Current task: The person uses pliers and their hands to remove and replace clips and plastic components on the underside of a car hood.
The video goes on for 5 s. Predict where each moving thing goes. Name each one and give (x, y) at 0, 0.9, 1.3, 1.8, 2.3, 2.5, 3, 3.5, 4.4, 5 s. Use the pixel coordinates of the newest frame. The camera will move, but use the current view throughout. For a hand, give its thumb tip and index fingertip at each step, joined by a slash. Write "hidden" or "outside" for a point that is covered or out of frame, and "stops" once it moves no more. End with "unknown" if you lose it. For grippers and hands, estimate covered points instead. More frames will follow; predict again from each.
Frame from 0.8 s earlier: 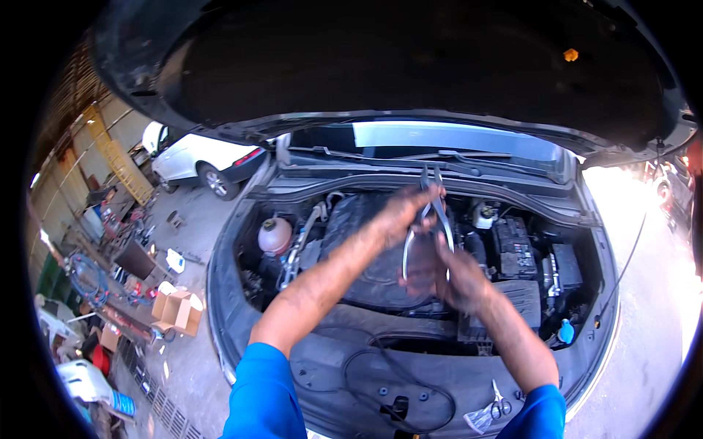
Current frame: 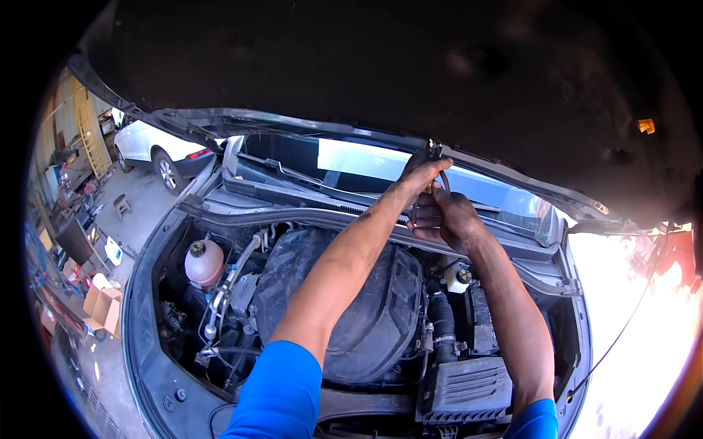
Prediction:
metal slip-joint pliers: (435, 179) (441, 179) (452, 172) (469, 162) (475, 151) (478, 150) (480, 148) (482, 148) (459, 174) (436, 181)
left hand: (452, 158)/(441, 172) (450, 154)/(450, 162) (444, 144)/(441, 143) (447, 134)/(450, 137) (455, 132)/(460, 133) (457, 133)/(461, 134) (458, 132)/(460, 132) (458, 134)/(460, 134) (449, 144)/(454, 147) (450, 156)/(446, 162)
right hand: (437, 185)/(417, 202) (440, 190)/(439, 193) (448, 195)/(450, 198) (479, 184)/(485, 167) (500, 160)/(500, 152) (502, 159)/(502, 151) (504, 154)/(502, 145) (505, 156)/(502, 146) (474, 197)/(480, 183) (438, 200)/(435, 191)

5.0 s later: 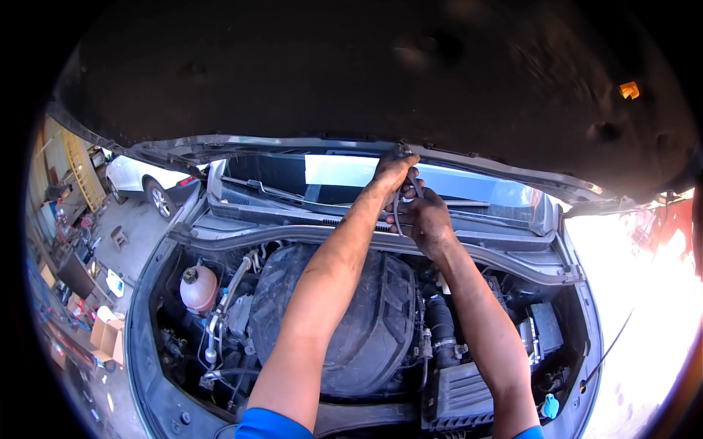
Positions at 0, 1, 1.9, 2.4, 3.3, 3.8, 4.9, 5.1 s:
metal slip-joint pliers: (408, 183) (424, 191) (424, 162) (416, 170) (405, 209) (418, 274) outside outside
left hand: (419, 155)/(416, 162) (397, 141)/(386, 148) (388, 144)/(389, 140) (410, 144)/(398, 143) (403, 185)/(388, 173) (392, 238)/(402, 227) outside outside
right hand: (410, 203)/(406, 194) (430, 217)/(427, 212) (445, 180)/(437, 175) (425, 190)/(421, 191) (406, 225)/(407, 223) (442, 326)/(437, 326) outside outside

